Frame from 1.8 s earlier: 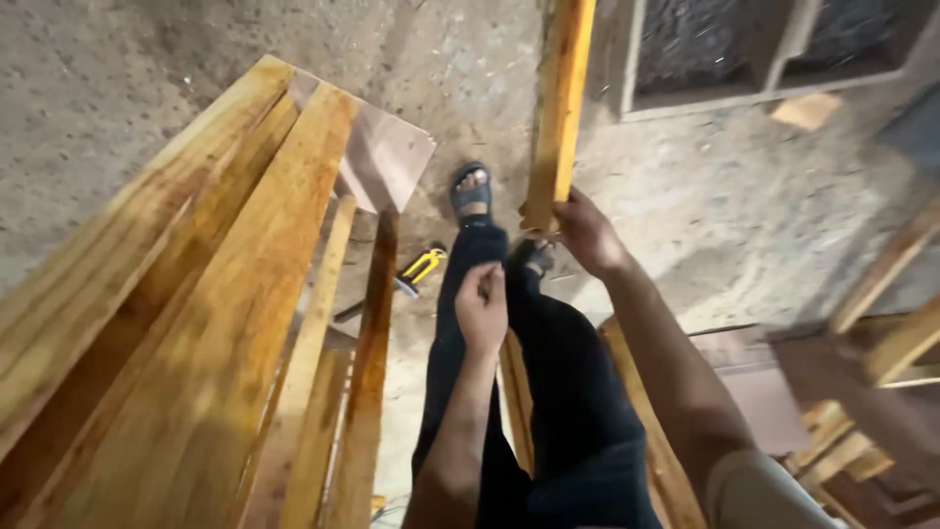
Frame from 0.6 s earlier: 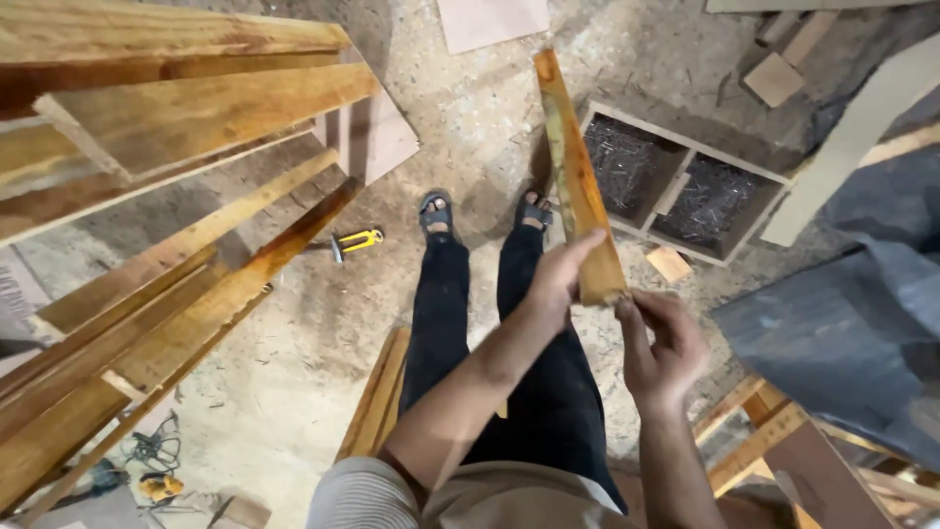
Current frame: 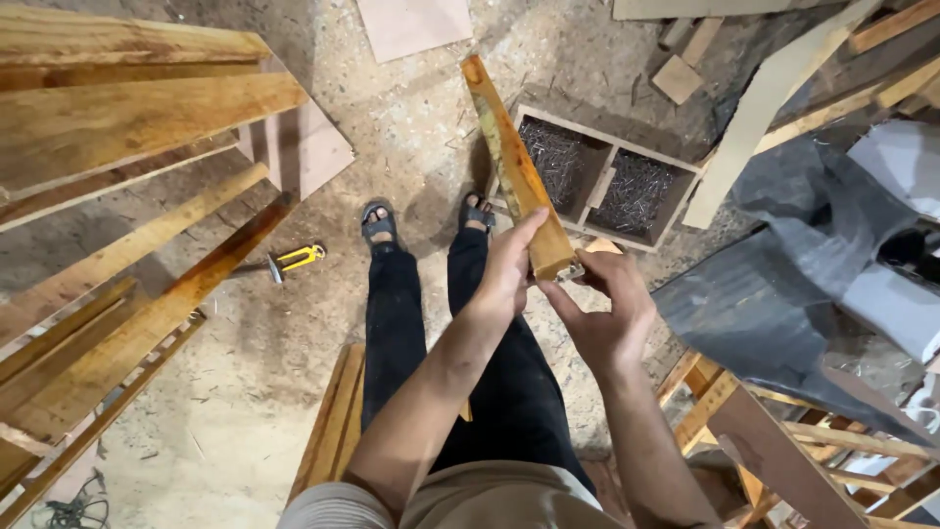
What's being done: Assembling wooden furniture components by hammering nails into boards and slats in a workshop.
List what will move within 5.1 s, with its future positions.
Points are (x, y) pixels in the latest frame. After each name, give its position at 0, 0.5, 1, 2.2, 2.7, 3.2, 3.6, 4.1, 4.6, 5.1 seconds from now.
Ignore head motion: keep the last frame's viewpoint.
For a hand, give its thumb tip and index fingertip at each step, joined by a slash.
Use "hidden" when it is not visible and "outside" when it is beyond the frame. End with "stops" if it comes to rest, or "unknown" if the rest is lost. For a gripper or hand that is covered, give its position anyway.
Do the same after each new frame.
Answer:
long orange-brown wooden slat: (514, 165) (521, 173) (527, 175) (533, 167) (535, 170) (604, 107) (641, 94) (680, 80) stops
plywood panel with a curved notch: (416, 23) (416, 23) (416, 23) (416, 23) (416, 23) (416, 23) (416, 23) (416, 23) (416, 23) outside
left hand: (537, 211)/(551, 218) (543, 228)/(555, 235) (544, 230)/(556, 238) (545, 215)/(559, 225) (534, 219)/(556, 223) (467, 278)/(480, 296) (429, 312)/(440, 310) (409, 233)/(412, 234) (392, 188)/(389, 191) (430, 222)/(429, 225)
right hand: (545, 282)/(582, 251) (574, 295)/(587, 283) (570, 297)/(585, 288) (579, 276)/(589, 263) (526, 276)/(564, 230) (652, 154)/(688, 116) unknown

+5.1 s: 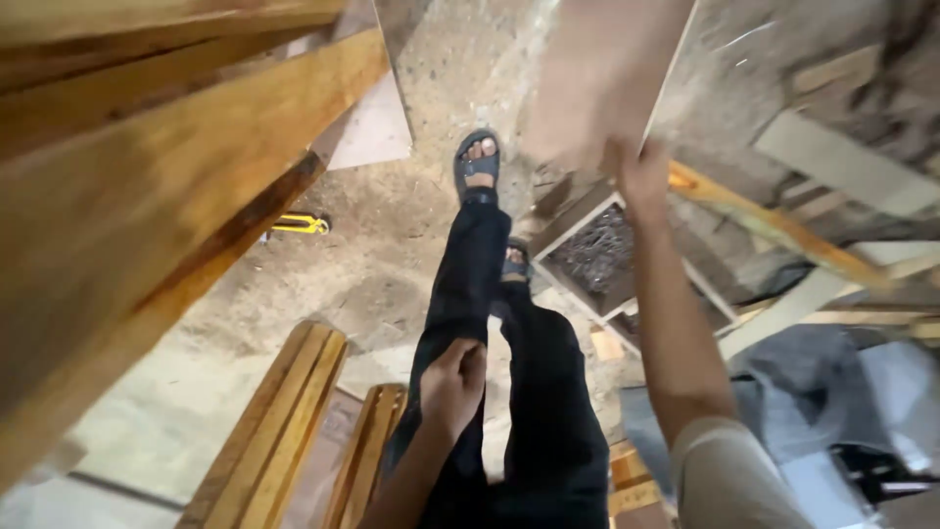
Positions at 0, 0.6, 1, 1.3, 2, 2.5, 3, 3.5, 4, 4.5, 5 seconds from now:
plywood panel with a curved notch: (609, 71) outside hidden outside outside outside stops
hammer with wooden handle: (196, 227) (196, 227) (196, 227) (196, 227) (196, 227) (196, 227) (196, 227) (119, 514) outside outside hidden
left hand: (483, 351)/(478, 349) outside outside outside (43, 464)/(97, 457) (296, 377)/(311, 380) (378, 418)/(390, 411) (239, 462)/(231, 447) outside outside unknown
right hand: (624, 136)/(626, 150) outside unknown

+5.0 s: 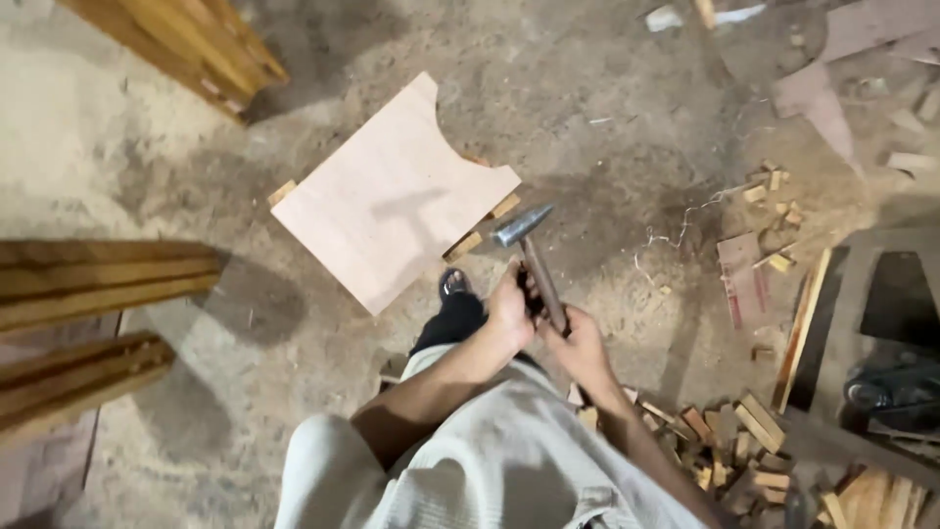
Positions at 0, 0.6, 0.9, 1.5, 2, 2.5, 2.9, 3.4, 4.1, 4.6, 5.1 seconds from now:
plywood panel with a curved notch: (391, 203) (391, 203) (395, 211) (390, 222) (391, 226) (391, 226) (391, 226) (413, 234) (420, 238) (418, 238) (405, 229)
hammer with wooden handle: (542, 282) (574, 201) (523, 142) (523, 159) (589, 178) (561, 217) (561, 202) (529, 186) (530, 192) (542, 196) (557, 218)
handful of dark nails: (526, 287) (462, 296) (433, 300) (411, 318) (493, 212) (495, 220) (494, 216) (505, 229) (507, 232) (507, 229) hidden
left hand: (516, 258)/(528, 273) (555, 255)/(557, 246) (435, 277)/(432, 276) (421, 288)/(414, 285) (505, 205)/(503, 196) (504, 210)/(502, 203) (504, 207)/(501, 199) (477, 221)/(497, 225) (482, 224)/(507, 230) (484, 222)/(508, 224) (486, 220)/(508, 221)
right hand: (541, 321)/(543, 315) (581, 229)/(585, 237) (520, 183)/(523, 175) (511, 197)/(517, 191) (584, 215)/(585, 199) (588, 238)/(586, 240) (570, 229)/(576, 235) (518, 211)/(523, 193) (515, 209)/(522, 199) (543, 221)/(546, 210) (586, 232)/(582, 241)

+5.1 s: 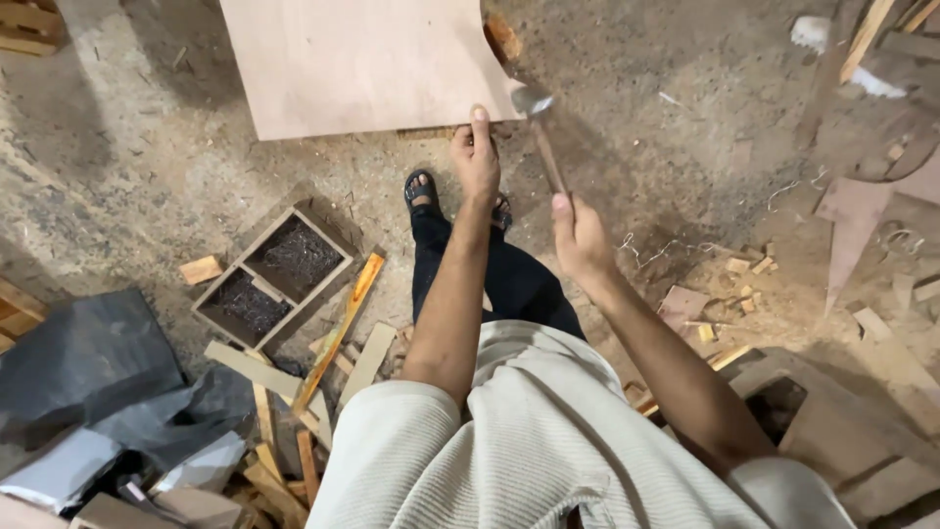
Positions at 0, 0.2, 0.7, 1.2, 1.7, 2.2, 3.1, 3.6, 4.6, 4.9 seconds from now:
plywood panel with a curved notch: (367, 51) (367, 39) (370, 20) (371, 1) stops
hammer with wooden handle: (551, 165) (683, 239) (569, 164) (563, 159) (570, 156) (576, 116) (549, 172) (596, 206) (385, 155) (288, 131)
handful of dark nails: hidden hidden hidden (526, 191) (525, 170) (487, 128) (469, 105) (468, 89) (367, 141) (291, 105)
left hand: (479, 113)/(502, 132) (481, 107)/(503, 127) (486, 110)/(499, 126) (509, 149)/(523, 139) (505, 127)/(527, 137) (518, 133)/(522, 124) (484, 97)/(489, 89) (478, 85)/(480, 84) (396, 99)/(403, 118) (319, 79)/(316, 104)
right hand: (570, 202)/(560, 208) (602, 206)/(575, 208) (561, 191)/(551, 211) (538, 196)/(542, 200) (540, 194)/(545, 196) (549, 155)/(548, 166) (562, 207)/(556, 219) (567, 201)/(552, 216) (348, 154)/(344, 160) (232, 108)/(241, 111)

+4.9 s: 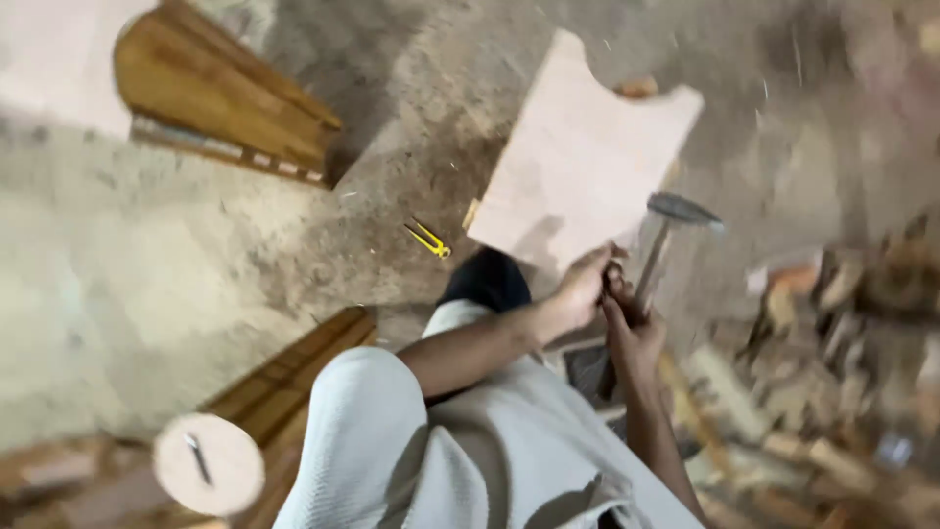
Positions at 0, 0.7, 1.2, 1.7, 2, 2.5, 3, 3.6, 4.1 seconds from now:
plywood panel with a curved notch: (576, 165) (576, 165) (576, 165) (576, 165) (576, 165) (576, 165) (576, 165) (576, 165) (527, 161)
hammer with wooden handle: (646, 282) (474, 290) (444, 271) (389, 226) (392, 219) (433, 255) (429, 249) stops
handful of dark nails: (609, 276) (430, 219) (474, 201) (458, 208) (457, 210) (462, 196) (452, 188) (453, 192) (444, 197)
left hand: (603, 248)/(619, 259) (443, 230)/(453, 235) (467, 212)/(475, 215) (450, 225)/(455, 230) (451, 227)/(452, 230) (452, 213)/(459, 221) (446, 206)/(455, 208) (452, 206)/(462, 210) (469, 201)/(446, 201)
right hand: (610, 307)/(611, 305) (439, 276)/(427, 283) (417, 246)/(408, 251) (361, 207)/(354, 197) (367, 206)/(358, 194) (438, 228)/(428, 235) (450, 229)/(435, 239) stops

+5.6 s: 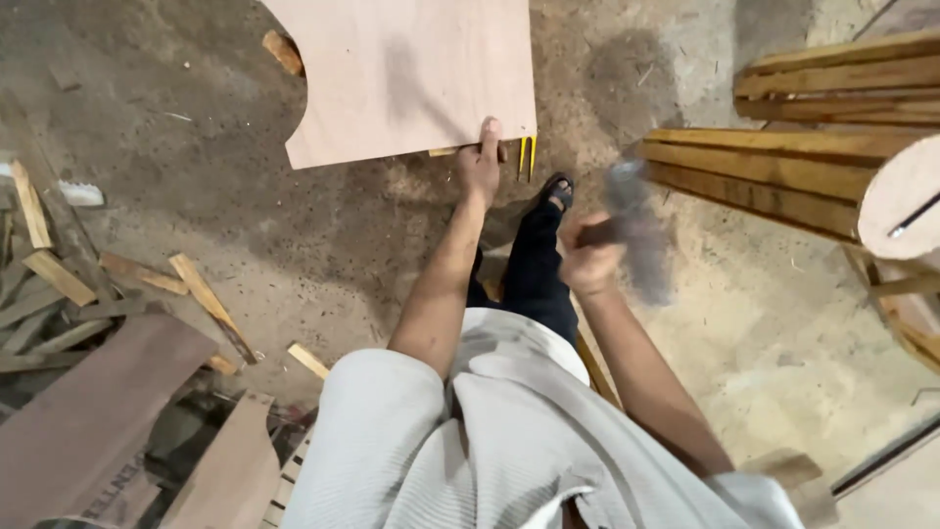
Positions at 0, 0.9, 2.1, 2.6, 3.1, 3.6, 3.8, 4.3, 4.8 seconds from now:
hammer with wooden handle: (617, 232) (567, 199) (546, 212) (583, 165) (542, 190) (605, 151) (545, 181) (572, 189) (530, 197)
handful of dark nails: (499, 153) (521, 224) (490, 153) hidden hidden hidden hidden hidden (510, 203)
left hand: (493, 130)/(501, 159) (532, 211)/(536, 207) (505, 145)/(510, 135) (489, 95)/(488, 77) (488, 96)/(488, 80) (484, 99)/(486, 87) (487, 106)/(487, 87) (482, 100)/(484, 87) (496, 169)/(510, 178)
right hand: (586, 224)/(569, 242) (551, 228)/(553, 229) (552, 238)/(546, 253) (585, 203)/(616, 194) (561, 221)/(575, 219) (584, 208)/(572, 232) (563, 219)/(555, 229) (560, 206)/(548, 229) (513, 223)/(514, 226)

